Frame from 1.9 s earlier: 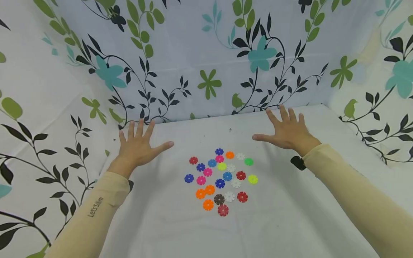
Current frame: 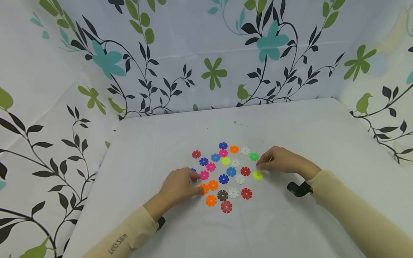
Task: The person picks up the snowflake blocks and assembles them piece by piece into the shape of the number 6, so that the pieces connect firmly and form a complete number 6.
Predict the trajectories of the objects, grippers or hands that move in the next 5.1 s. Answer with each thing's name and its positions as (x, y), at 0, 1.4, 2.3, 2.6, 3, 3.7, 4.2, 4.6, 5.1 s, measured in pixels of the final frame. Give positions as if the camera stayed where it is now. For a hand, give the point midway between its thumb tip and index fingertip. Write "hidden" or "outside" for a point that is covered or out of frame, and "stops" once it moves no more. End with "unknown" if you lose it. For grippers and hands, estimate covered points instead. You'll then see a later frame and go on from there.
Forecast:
orange snowflake block: (204, 189) (197, 190) (195, 168) (196, 166) (197, 164) (197, 164) (194, 162) (193, 179) (186, 176)
yellow snowflake block: (257, 175) (256, 176) (218, 163) (206, 157) (204, 155) (202, 154) (198, 154) (195, 169) (184, 166)
left hand: (198, 185) (193, 190) (189, 167) (191, 164) (191, 162) (192, 162) (189, 160) (192, 171) (184, 167)
right hand: (253, 166) (253, 176) (217, 163) (205, 157) (202, 154) (201, 154) (196, 154) (192, 167) (230, 134)

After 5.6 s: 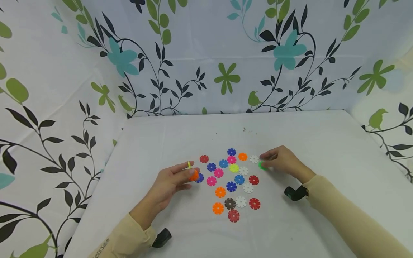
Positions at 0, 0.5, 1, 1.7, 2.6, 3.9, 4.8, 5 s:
orange snowflake block: (194, 175) (191, 173) (192, 171) (193, 172) (197, 173) (199, 181) (197, 185) (201, 184)
yellow snowflake block: (190, 166) (187, 165) (188, 165) (199, 168) (203, 168) hidden (197, 175) (199, 175)
green snowflake block: (262, 165) (262, 165) (253, 163) (217, 160) (208, 159) (203, 164) (197, 167) (198, 167)
left hand: (191, 167) (187, 165) (189, 165) (199, 168) (203, 170) (202, 169) (192, 168) (193, 169)
right hand: (256, 161) (258, 165) (251, 162) (217, 160) (209, 160) (202, 165) (247, 153) (249, 158)

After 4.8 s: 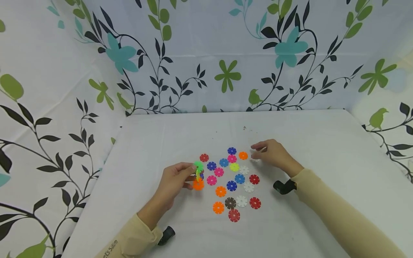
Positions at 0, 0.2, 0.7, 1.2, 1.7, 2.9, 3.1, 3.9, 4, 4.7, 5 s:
orange snowflake block: (198, 184) (201, 184) (202, 184) (204, 185) (206, 186) (204, 187) (205, 186) (207, 191) (207, 191) (209, 185) (207, 184)
yellow snowflake block: (198, 174) (199, 174) (200, 176) (202, 176) (204, 179) (203, 177) (204, 178) (203, 183) (202, 183) (203, 179) (202, 179)
green snowflake block: (199, 166) (199, 166) (199, 167) (200, 168) (202, 170) (203, 169) (204, 169) (201, 176) (198, 176) stops
white snowflake block: (254, 158) (254, 158) (254, 158) (245, 159) (226, 160) (207, 161) (207, 161) (203, 168) (200, 166) (198, 164) (196, 164)
right hand: (247, 151) (250, 157) (251, 158) (238, 157) (219, 158) (206, 159) (206, 159) (212, 154) (218, 151) (241, 156) (241, 154)

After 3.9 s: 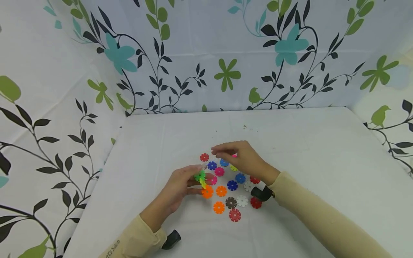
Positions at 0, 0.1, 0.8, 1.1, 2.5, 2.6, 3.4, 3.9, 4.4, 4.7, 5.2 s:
orange snowflake block: (207, 191) (207, 191) (209, 185) (208, 184) (216, 186) (216, 186) (214, 190) (214, 190) (219, 191) (219, 192) (212, 196)
yellow snowflake block: (203, 183) (202, 183) (203, 179) (202, 179) (210, 180) (210, 180) (210, 185) (209, 184) (213, 186) (212, 187) (206, 190)
green snowflake block: (201, 176) (198, 176) (198, 174) (197, 174) (207, 175) (207, 175) (208, 179) (207, 178) (210, 180) (206, 181) (199, 184)
white snowflake block: (203, 168) (200, 166) (197, 164) (195, 164) (205, 166) (205, 166) (207, 171) (206, 169) (208, 173) (205, 174) (197, 175)
orange snowflake block: (243, 155) (243, 155) (243, 155) (243, 154) (215, 155) (214, 155) (208, 162) (206, 161) (206, 166) (205, 166) (197, 166)
left hand: (201, 168) (197, 167) (194, 165) (193, 163) (203, 168) (203, 168) (205, 171) (204, 170) (206, 171) (203, 169) (195, 168)
right hand: (212, 154) (218, 151) (242, 155) (241, 154) (216, 154) (214, 154) (208, 160) (206, 161) (205, 165) (203, 163) (216, 147)

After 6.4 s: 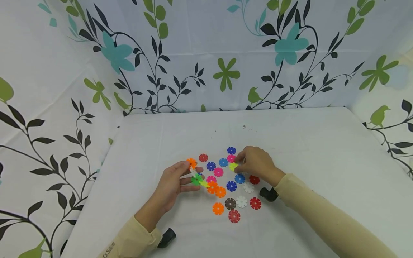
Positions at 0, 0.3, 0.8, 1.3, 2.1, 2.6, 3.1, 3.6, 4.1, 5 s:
orange snowflake block: (212, 187) (210, 189) (209, 195) (212, 197) (216, 202) (216, 205) (217, 208) (218, 202) (224, 187) (219, 174)
yellow snowflake block: (204, 183) (203, 185) (202, 190) (206, 193) (210, 195) (209, 196) (210, 201) (210, 197) (216, 186) (212, 178)
green snowflake block: (197, 179) (196, 181) (195, 184) (199, 186) (203, 187) (203, 188) (204, 194) (202, 192) (207, 186) (204, 178)
white snowflake block: (194, 171) (193, 172) (194, 175) (197, 177) (203, 178) (202, 179) (202, 184) (198, 185) (201, 180) (199, 177)
orange snowflake block: (192, 163) (191, 164) (194, 166) (197, 168) (203, 168) (204, 170) (205, 176) (199, 177) (196, 174) (194, 171)
yellow snowflake block: (233, 167) (233, 166) (230, 167) (218, 165) (210, 161) (209, 161) (207, 168) (200, 166) (196, 163) (196, 165)
left hand: (190, 165) (189, 163) (190, 165) (194, 168) (202, 170) (202, 170) (202, 174) (199, 171) (195, 166) (195, 166)
right hand: (232, 166) (233, 166) (229, 167) (218, 165) (210, 161) (209, 162) (208, 167) (222, 150) (229, 157) (229, 161)

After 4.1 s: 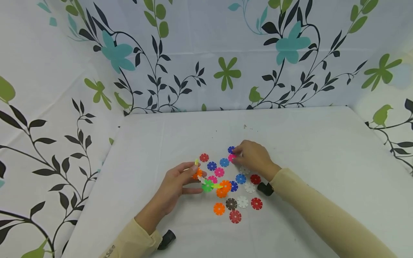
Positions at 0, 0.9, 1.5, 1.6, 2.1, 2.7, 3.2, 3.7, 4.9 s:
orange snowflake block: (225, 187) (220, 174) (222, 183) (223, 186) (223, 196) (224, 196) (227, 197) (230, 194) (233, 189)
yellow snowflake block: (217, 186) (212, 178) (215, 184) (216, 185) (215, 193) (218, 194) (219, 195) (223, 194) (224, 190)
green snowflake block: (208, 186) (205, 179) (206, 183) (207, 184) (207, 190) (209, 192) (211, 192) (215, 194) (216, 192)
white snowflake block: (202, 180) (200, 177) (202, 177) (202, 179) (204, 182) (206, 185) (207, 186) stops
orange snowflake block: (197, 174) (194, 171) (198, 171) (200, 171) (204, 173) (204, 174) (207, 179) (209, 184) (202, 184)
yellow snowflake block: (197, 163) (196, 166) (197, 163) (198, 163) (205, 164) (206, 169) (207, 171) (207, 175) (200, 175)
pink snowflake block: (232, 158) (233, 161) (225, 157) (222, 155) (213, 157) (210, 160) (208, 162) (206, 168) (200, 167)
left hand: (196, 166) (195, 167) (196, 164) (196, 164) (201, 167) (203, 170) (205, 172) (206, 172) (198, 169)
right hand: (229, 157) (230, 161) (222, 155) (221, 153) (213, 153) (209, 157) (206, 160) (204, 164) (231, 147)

